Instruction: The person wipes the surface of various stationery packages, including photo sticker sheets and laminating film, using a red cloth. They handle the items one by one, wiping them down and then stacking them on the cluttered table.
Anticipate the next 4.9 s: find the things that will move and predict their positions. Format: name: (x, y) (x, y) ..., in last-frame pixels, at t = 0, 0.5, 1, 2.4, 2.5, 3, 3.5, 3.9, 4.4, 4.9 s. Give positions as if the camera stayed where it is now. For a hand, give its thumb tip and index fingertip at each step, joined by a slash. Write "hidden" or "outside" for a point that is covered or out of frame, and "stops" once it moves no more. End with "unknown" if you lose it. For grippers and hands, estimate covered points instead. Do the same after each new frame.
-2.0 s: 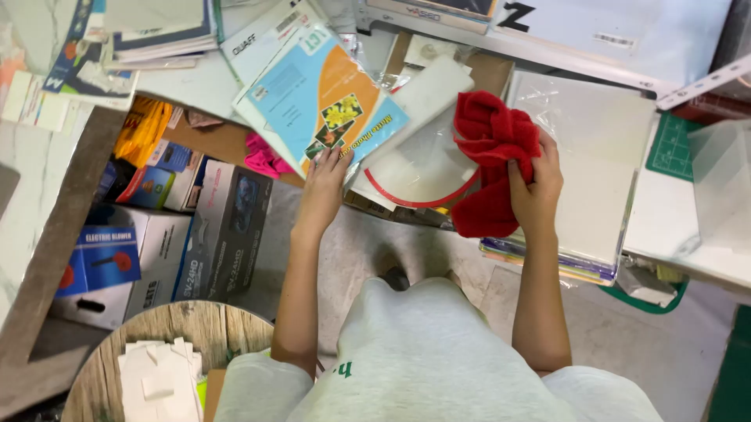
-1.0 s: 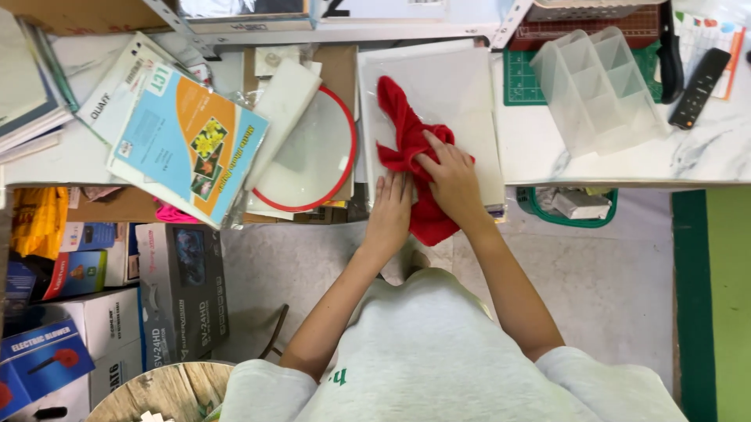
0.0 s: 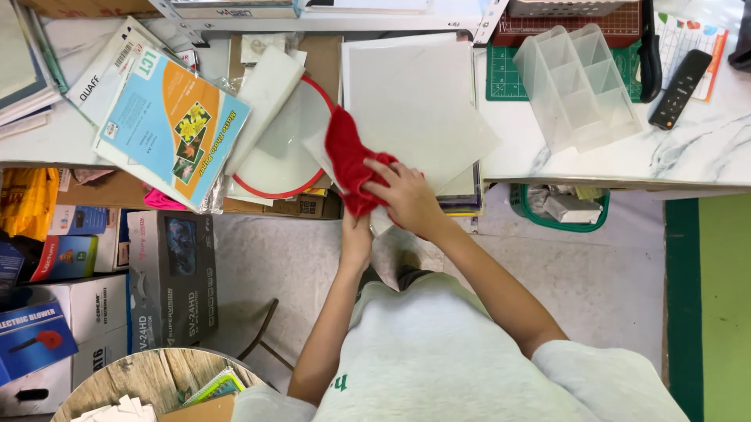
red cloth: (357, 166) (486, 133) (423, 161) (394, 99) (405, 89) (436, 136) (453, 123) (554, 111) (356, 177) (385, 117)
plain sheet pack in clear plastic: (405, 135) (362, 104) (247, 158) (180, 132) stops
plain sheet pack in clear plastic: hidden (412, 127) (412, 127) (412, 127) (412, 127) (412, 127) (412, 127) (355, 107) (397, 126) (389, 139)
left hand: (368, 206)/(362, 186) (333, 172)/(321, 144) (192, 183)/(193, 161) (379, 214)/(383, 189) (382, 212)/(385, 190) (397, 210)/(386, 179) (389, 210)/(389, 187) (345, 171)/(349, 162) (372, 203)/(368, 191) (368, 202)/(363, 190)
right hand: (390, 208)/(370, 190) (495, 122)/(500, 96) (431, 161)/(425, 133) (399, 99)/(400, 75) (406, 88)/(408, 63) (445, 148)/(441, 123) (469, 125)/(473, 102) (585, 126)/(597, 107) (376, 197)/(360, 184) (393, 128)/(381, 113)

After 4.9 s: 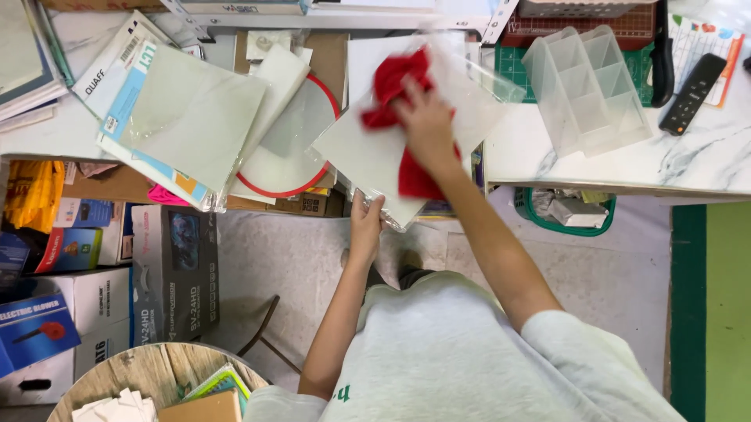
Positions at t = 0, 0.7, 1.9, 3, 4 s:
red cloth: (402, 108) (357, 199) (279, 205) (406, 125) (492, 137)
plain sheet pack in clear plastic: (405, 131) (268, 138) (180, 127) (182, 103) (182, 103)
Quaff inkjet paper pack: (378, 76) (378, 76) (378, 76) (378, 76) (429, 131)
left hand: (381, 196)/(376, 182) (224, 231)/(202, 201) (222, 181)/(225, 151) (405, 209)/(397, 176) (426, 223)/(414, 185)
right hand: (410, 120)/(398, 104) (369, 193)/(353, 174) (276, 189)/(264, 173) (415, 135)/(405, 109) (516, 132)/(520, 107)

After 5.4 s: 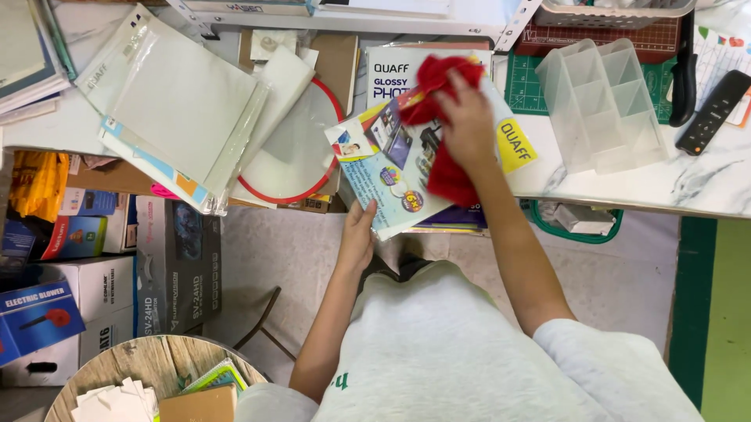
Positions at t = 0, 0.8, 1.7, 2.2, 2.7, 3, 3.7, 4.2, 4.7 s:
red cloth: (444, 115) (422, 146) (338, 153) (408, 125) (403, 170) (476, 128) (542, 136) (559, 148) (509, 185)
Quaff inkjet paper pack: (432, 147) (311, 152) (163, 98) stops
photo sticker pack with beach hut picture: (428, 117) (428, 117) (428, 117) (428, 117) (428, 117) (428, 117) (428, 117) (428, 117) (436, 132)
left hand: (372, 201)/(378, 189) (303, 218)/(302, 202) (257, 157)/(278, 150) (393, 226)/(395, 183) (416, 224)/(381, 167) (433, 232)/(429, 184) (431, 216)/(437, 172) (427, 212)/(428, 171) (434, 221)/(432, 172)
right hand: (445, 121)/(436, 94) (431, 143)/(429, 116) (353, 164)/(344, 138) (421, 130)/(413, 102) (414, 181)/(401, 162) (490, 135)/(485, 109) (572, 129)/(581, 110) (593, 140)/(602, 120) (519, 174)/(502, 161)

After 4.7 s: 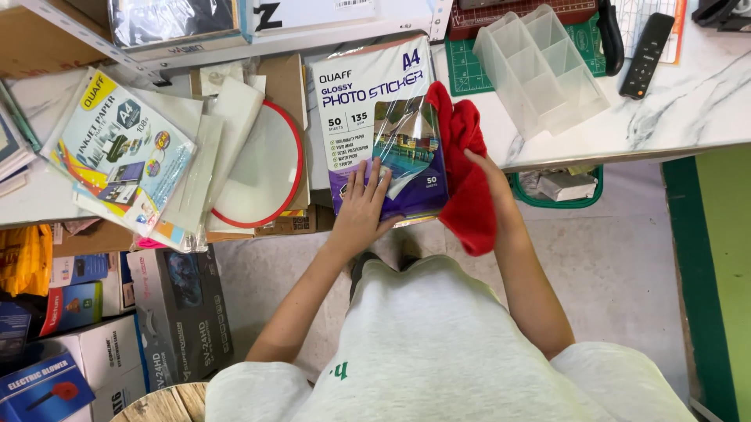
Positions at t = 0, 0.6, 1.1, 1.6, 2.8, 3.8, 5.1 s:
red cloth: (465, 166) (449, 116) (399, 115) (342, 185) (313, 178) (369, 97) (496, 101)
photo sticker pack with beach hut picture: (381, 131) (363, 117) (384, 157) (397, 140) (98, 184) (165, 174) (165, 174)
left hand: (401, 217)/(387, 170) (295, 184)/(310, 162) (336, 196)/(342, 184) (324, 196)/(339, 178) (124, 240)/(86, 208) (384, 218)/(354, 174) (401, 211)/(398, 179)
right hand: (469, 153)/(454, 145) (453, 135)/(464, 98) (402, 122)/(391, 103) (355, 212)/(335, 192) (323, 168)/(321, 146) (363, 108)/(353, 84) (523, 86)/(525, 65)

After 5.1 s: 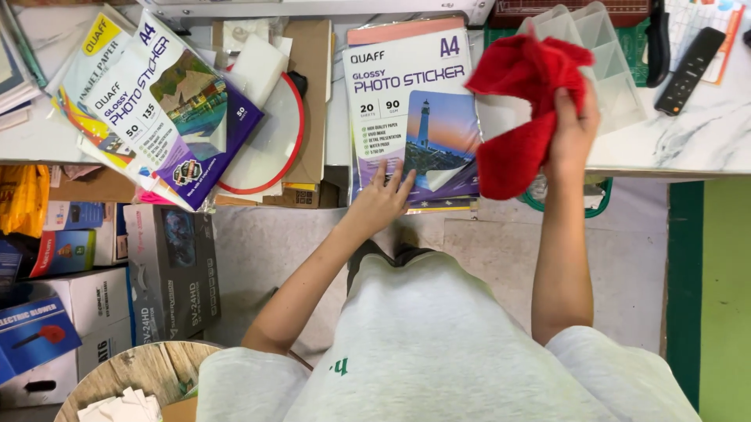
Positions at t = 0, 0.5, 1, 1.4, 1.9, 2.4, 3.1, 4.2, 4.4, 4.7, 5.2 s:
red cloth: (526, 103) (569, 116) (363, 156) (431, 89) (317, 194) (326, 182) (432, 89) (536, 127) (606, 121) (392, 180) (460, 93)
photo sticker pack with lighthouse picture: (413, 117) (384, 91) (411, 147) (404, 154) (169, 116) (185, 127) (184, 117) stops
glitter cold laminating film pack: hidden (406, 145) (406, 145) (406, 145) (406, 145) (406, 145) (406, 145) (424, 135) (406, 135) (400, 150) (402, 149)
left hand: (408, 203)/(410, 170) (337, 152)/(343, 140) (372, 202)/(367, 184) (376, 197)/(368, 176) (214, 212)/(205, 195) (256, 174)/(253, 147) (420, 222)/(408, 179) (406, 221)/(415, 194) (372, 204)/(376, 187) (337, 206)/(343, 188) (356, 207)/(354, 192)
right hand: (558, 91)/(564, 70) (602, 112)/(615, 85) (384, 186)/(363, 168) (428, 114)/(420, 90) (340, 207)/(311, 191) (343, 180)/(317, 158) (415, 105)/(419, 55) (565, 117)/(577, 82) (637, 121)/(678, 71) (403, 218)/(376, 177) (436, 114)/(430, 79)

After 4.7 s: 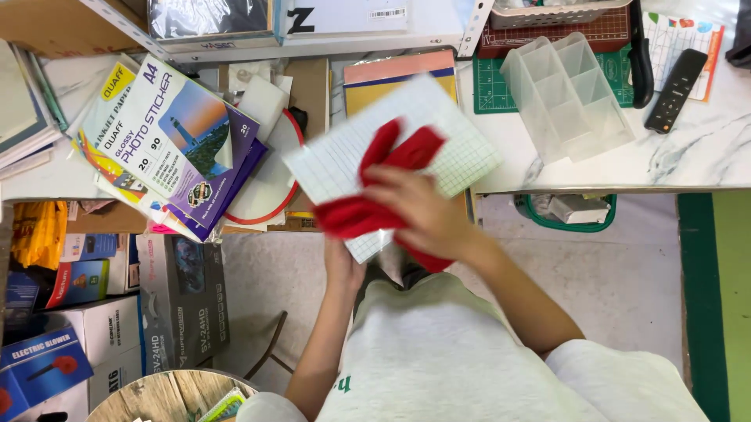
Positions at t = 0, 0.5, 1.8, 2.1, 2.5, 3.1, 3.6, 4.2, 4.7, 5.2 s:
red cloth: (385, 193) (451, 106) (334, 176) (348, 177) (393, 126) (413, 169) (444, 92) (546, 125) (541, 141) (551, 157)
glitter cold laminating film pack: (393, 164) (396, 162) (188, 148) (174, 142) (192, 139) stops
gold mirror card paper pack: (405, 135) (405, 135) (405, 135) (405, 135) (405, 135) (405, 135) (405, 135) (405, 135) (405, 135) (421, 132)
left hand: (335, 220)/(342, 202) (354, 221)/(353, 206) (246, 195)/(242, 162) (264, 182)/(240, 153) (397, 229)/(396, 195) (434, 213)/(394, 165) (443, 229)/(437, 184) (433, 219)/(431, 178) (442, 231)/(438, 189) (431, 201)/(430, 176)
right hand: (397, 230)/(368, 190) (429, 128)/(422, 94) (346, 164)/(338, 141) (356, 174)/(352, 140) (392, 150)/(382, 119) (431, 203)/(415, 179) (457, 104)/(447, 80) (576, 109)/(580, 83) (568, 121)/(571, 98) (582, 137)/(585, 116)

